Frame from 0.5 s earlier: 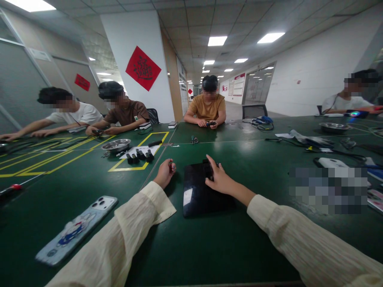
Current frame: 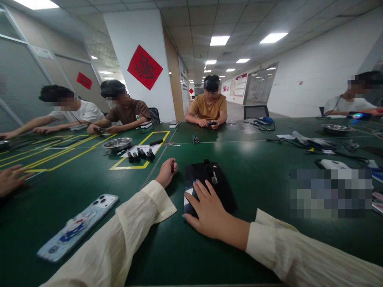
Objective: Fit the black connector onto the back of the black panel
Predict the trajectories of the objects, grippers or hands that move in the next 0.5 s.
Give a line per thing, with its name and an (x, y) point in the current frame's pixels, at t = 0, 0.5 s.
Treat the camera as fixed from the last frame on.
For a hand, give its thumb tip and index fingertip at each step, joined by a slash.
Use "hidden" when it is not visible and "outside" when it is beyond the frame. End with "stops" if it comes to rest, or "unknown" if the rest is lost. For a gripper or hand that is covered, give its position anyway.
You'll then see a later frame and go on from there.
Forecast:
right hand: (185, 218)/(183, 194) (194, 212)/(186, 197)

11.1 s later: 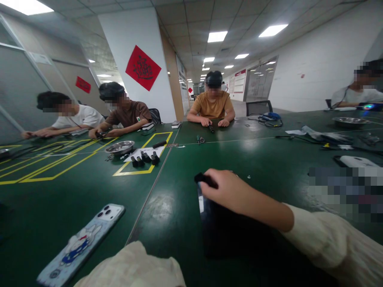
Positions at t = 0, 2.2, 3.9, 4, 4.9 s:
black connector block: (206, 180) (235, 183) (233, 188) (233, 188) (233, 185)
right hand: (202, 187)/(206, 188) (227, 177)/(228, 179) (238, 156)/(245, 165) (232, 155)/(241, 168) (211, 180)/(215, 176)

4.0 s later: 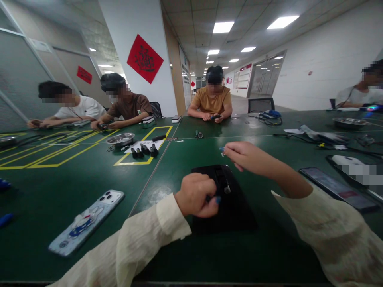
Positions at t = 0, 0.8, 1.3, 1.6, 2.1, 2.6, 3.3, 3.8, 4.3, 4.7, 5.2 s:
glossy black panel: (223, 199) (223, 199) (223, 199) (221, 191) (228, 174) stops
black connector block: (222, 180) (222, 177) (222, 175) (235, 172) (247, 177) hidden hidden hidden hidden hidden hidden
left hand: (218, 199)/(211, 198) (203, 166)/(203, 181) (178, 158)/(181, 163) (182, 156)/(184, 160) (212, 167)/(210, 167) (212, 172)/(214, 174) (212, 173)/(212, 174) (213, 172)/(213, 175) (212, 171)/(211, 173) (207, 180)/(211, 177) (209, 183)/(214, 177)
right hand: (221, 150)/(230, 162) (202, 172)/(207, 169) (214, 177)/(215, 170) (235, 165)/(228, 160) (244, 170)/(237, 163) (238, 170)/(231, 168) stops

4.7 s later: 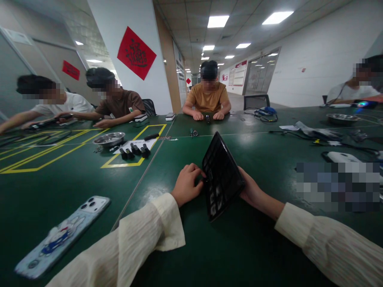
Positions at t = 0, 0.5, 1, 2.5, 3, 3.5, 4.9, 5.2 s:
glossy black panel: (221, 176) (221, 176) (222, 176) (214, 178) stops
left hand: (200, 181)/(205, 178) (203, 185)/(208, 179) (203, 186)/(207, 182) (202, 172)/(203, 183) (205, 178)/(203, 185) (204, 174)/(202, 181) (206, 177)/(201, 187) (206, 176)/(201, 186)
right hand: (233, 169)/(226, 167) (234, 169)/(226, 166) (233, 169)/(225, 167) (230, 173)/(225, 168) (229, 172)/(224, 168) (229, 176)/(225, 169) stops

